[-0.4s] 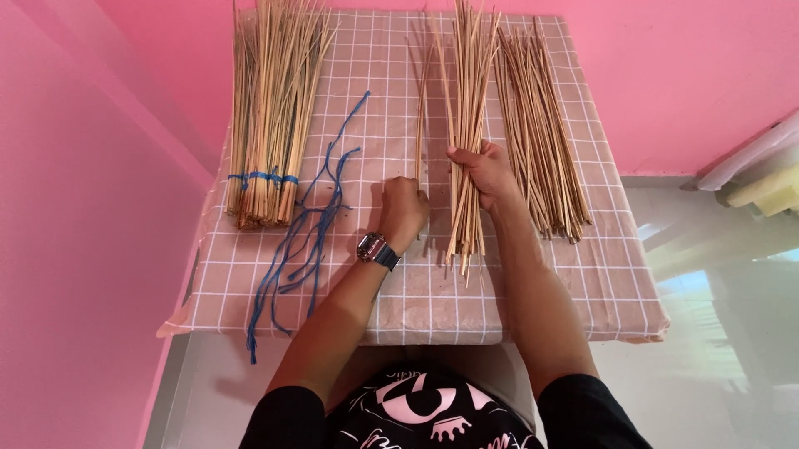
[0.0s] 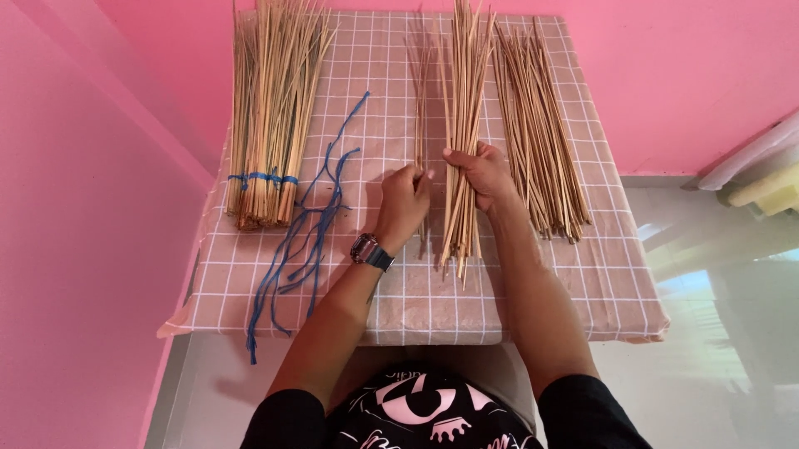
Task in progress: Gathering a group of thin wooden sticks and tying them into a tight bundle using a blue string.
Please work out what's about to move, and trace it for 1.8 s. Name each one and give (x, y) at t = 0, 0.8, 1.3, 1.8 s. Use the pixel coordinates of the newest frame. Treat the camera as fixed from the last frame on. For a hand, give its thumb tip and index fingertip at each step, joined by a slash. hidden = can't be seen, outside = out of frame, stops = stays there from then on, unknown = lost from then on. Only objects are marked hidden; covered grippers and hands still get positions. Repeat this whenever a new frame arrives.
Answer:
left hand: (432, 177)/(425, 191) (420, 165)/(420, 162) (408, 176)/(413, 173) (418, 184)/(409, 193)

